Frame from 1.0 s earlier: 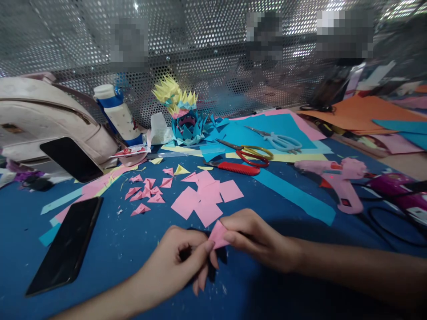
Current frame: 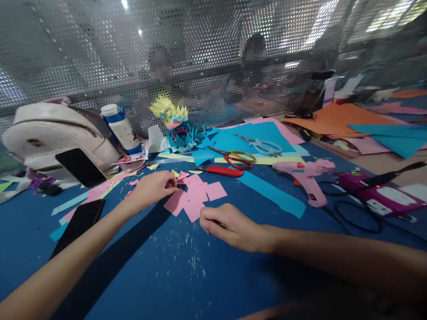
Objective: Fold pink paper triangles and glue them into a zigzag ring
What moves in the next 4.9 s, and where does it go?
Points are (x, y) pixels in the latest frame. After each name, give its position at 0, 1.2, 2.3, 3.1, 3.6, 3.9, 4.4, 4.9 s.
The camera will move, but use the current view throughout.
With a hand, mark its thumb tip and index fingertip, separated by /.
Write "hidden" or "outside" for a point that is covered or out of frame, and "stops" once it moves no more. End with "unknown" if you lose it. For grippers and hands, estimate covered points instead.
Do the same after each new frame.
pink paper square: (179, 198) (175, 194) (194, 224) (184, 216) (166, 207) (166, 206) (153, 193) (140, 190)
scissors with red and yellow handles: (232, 158) (232, 158) (232, 158) (232, 158) (229, 155) (232, 149) (216, 175) (201, 212)
left hand: (178, 187)/(174, 187) (166, 191)/(167, 194) (188, 228)/(194, 215) (184, 208)/(181, 213) (174, 208)/(171, 207) (176, 211)/(177, 209) (164, 190)/(164, 201) (153, 192)/(147, 203)
right hand: (202, 223)/(211, 232) (200, 224)/(208, 240) (200, 215)/(203, 222) (208, 186)/(210, 187) (230, 158)/(231, 153) (234, 153)/(238, 149) (208, 169)/(217, 191) (195, 218)/(213, 235)

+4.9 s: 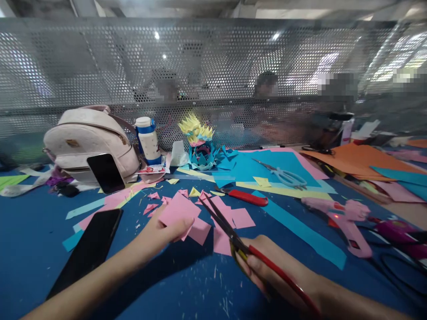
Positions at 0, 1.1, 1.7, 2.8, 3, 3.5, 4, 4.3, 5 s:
pink paper square: (179, 213) (189, 230) stops
scissors with red and yellow handles: (242, 248) (240, 261) stops
left hand: (195, 218)/(182, 228) (203, 235)/(194, 234) (205, 232)/(199, 235) (206, 232)/(200, 239) (205, 232)/(199, 239) (207, 233)/(198, 243) (205, 232)/(196, 238) (206, 232)/(195, 243) (208, 233)/(199, 242)
right hand: (244, 257)/(255, 280) (248, 283)/(261, 296) (241, 290)/(255, 293) (240, 292)/(256, 295) (238, 291)/(258, 292) (240, 289)/(257, 294) (239, 288)/(256, 293) (241, 285)/(256, 291) (259, 306)/(253, 294)

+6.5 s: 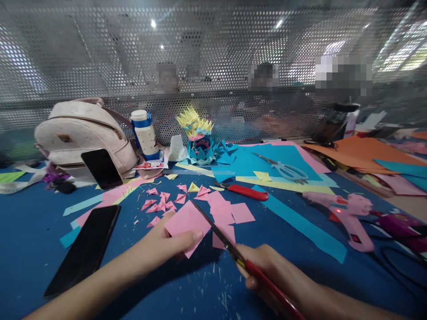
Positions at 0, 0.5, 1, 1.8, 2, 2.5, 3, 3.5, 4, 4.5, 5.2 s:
pink paper square: (188, 227) (194, 221) (193, 215) (186, 205) stops
scissors with red and yellow handles: (238, 256) (242, 241) (241, 238) (240, 250) stops
left hand: (201, 232)/(190, 229) (210, 232)/(198, 233) (195, 206)/(183, 221) (184, 198)/(176, 201) (184, 197)/(176, 202) stops
right hand: (236, 280)/(254, 289) (246, 254)/(251, 273) (245, 250)/(251, 271) (257, 276)/(258, 286) (255, 279)/(254, 288) (251, 278)/(253, 287) (253, 279)/(253, 286) (252, 278)/(254, 286) (250, 276)/(256, 286) (249, 273)/(254, 285) (251, 273)/(258, 288)

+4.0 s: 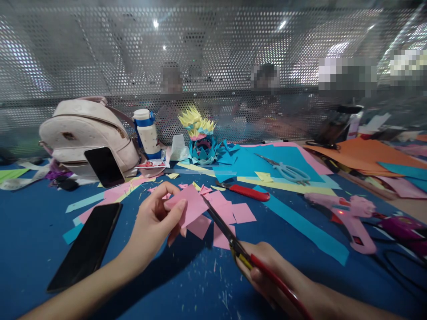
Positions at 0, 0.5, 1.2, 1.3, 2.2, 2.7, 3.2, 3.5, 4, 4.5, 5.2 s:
pink paper square: (188, 205) (188, 206) (188, 205) (188, 206) (188, 206) (189, 206) (189, 206) (189, 206) (190, 206) (192, 208) (209, 251)
scissors with red and yellow handles: (240, 250) (240, 249) (240, 249) (240, 249) (239, 248) (240, 246) (240, 250) (240, 250) (240, 248) (242, 237) (252, 167)
left hand: (189, 198)/(180, 203) (189, 197)/(180, 202) (189, 197)/(180, 203) (190, 197)/(180, 203) (190, 197)/(181, 202) (190, 197)/(182, 203) (190, 198)/(182, 205) (189, 199)/(181, 206) (190, 199)/(182, 205) (194, 201)/(185, 207) (202, 244)/(207, 252)
right hand: (252, 274)/(257, 285) (251, 271)/(256, 285) (253, 272)/(259, 288) (252, 272)/(262, 289) (247, 269)/(255, 282) (253, 270)/(258, 283) (252, 278)/(255, 284) (250, 277)/(253, 284) (240, 263)/(255, 282) (240, 248)/(248, 262) (240, 165)/(249, 172)

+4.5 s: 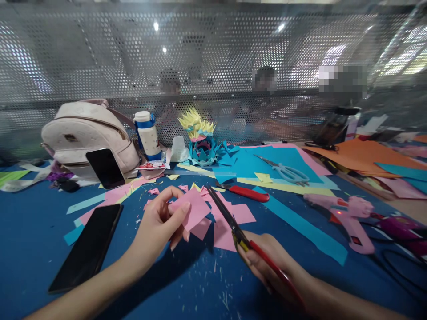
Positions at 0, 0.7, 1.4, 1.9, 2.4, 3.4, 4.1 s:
pink paper square: (192, 209) (209, 252) (209, 248) (214, 256) stops
scissors with red and yellow handles: (242, 237) (251, 168) (246, 173) stops
left hand: (194, 201)/(185, 207) (202, 245)/(207, 252) (196, 242)/(217, 258) (208, 247)/(204, 237) (205, 250)/(205, 247) (200, 243)/(212, 251) (203, 261)/(213, 262)
right hand: (239, 248)/(247, 262) (240, 166)/(248, 173) (213, 249)/(216, 253) (219, 249)/(225, 255) (222, 245)/(216, 246) (222, 250)/(214, 252) (220, 258)/(213, 257)

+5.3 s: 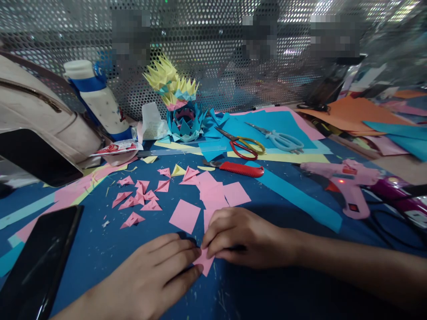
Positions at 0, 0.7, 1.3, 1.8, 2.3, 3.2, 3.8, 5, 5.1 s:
left hand: (192, 275)/(205, 268) (189, 286)/(208, 272) (191, 288)/(210, 272) (191, 289)/(211, 271) (194, 302)/(206, 278) (198, 310)/(211, 279) (197, 308)/(209, 278) (197, 254)/(201, 247) (197, 253)/(198, 242)
right hand: (214, 257)/(206, 261) (214, 257)/(205, 259) (214, 256)/(205, 259) (214, 256)/(203, 260) (214, 270)/(199, 255) (209, 256)/(200, 246) (226, 252)/(235, 250) (217, 245)/(211, 259) (220, 243)/(211, 262)

